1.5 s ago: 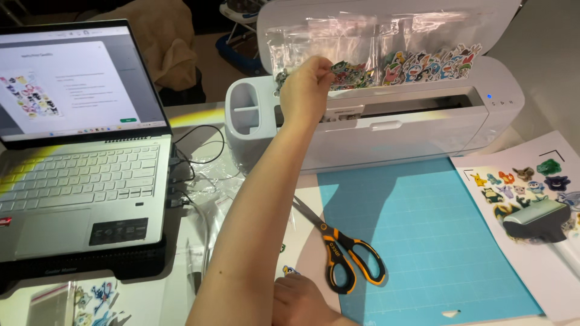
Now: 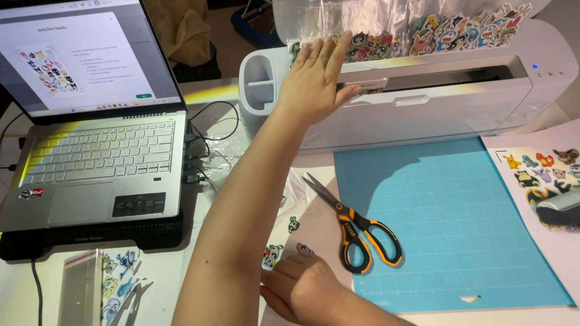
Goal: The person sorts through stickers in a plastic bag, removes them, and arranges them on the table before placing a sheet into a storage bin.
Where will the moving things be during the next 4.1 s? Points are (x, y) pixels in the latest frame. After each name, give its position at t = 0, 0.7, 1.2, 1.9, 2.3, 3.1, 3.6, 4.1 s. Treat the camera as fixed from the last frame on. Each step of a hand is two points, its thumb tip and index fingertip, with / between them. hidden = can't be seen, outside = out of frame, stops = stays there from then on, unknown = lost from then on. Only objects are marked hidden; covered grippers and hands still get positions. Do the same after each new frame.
empty clear plastic bag: hidden hidden (208, 238) (198, 249) (243, 280) (280, 291) (296, 281) (303, 248)
empty clear plastic bag: hidden hidden hidden hidden hidden (193, 305) (173, 284) (196, 257)
left hand: (362, 87)/(348, 35) (236, 183)/(238, 171) (219, 276)/(193, 232) (168, 250)/(169, 243) (209, 268)/(212, 264) (178, 296)/(185, 284) (185, 295)/(181, 293) (211, 262)/(186, 246)
right hand: (261, 286)/(260, 276) (292, 242)/(289, 232) (311, 225)/(310, 220) (295, 243)/(293, 236) (281, 306)/(267, 253) (282, 290)/(271, 258) (296, 253)/(289, 230) (295, 252)/(290, 229)

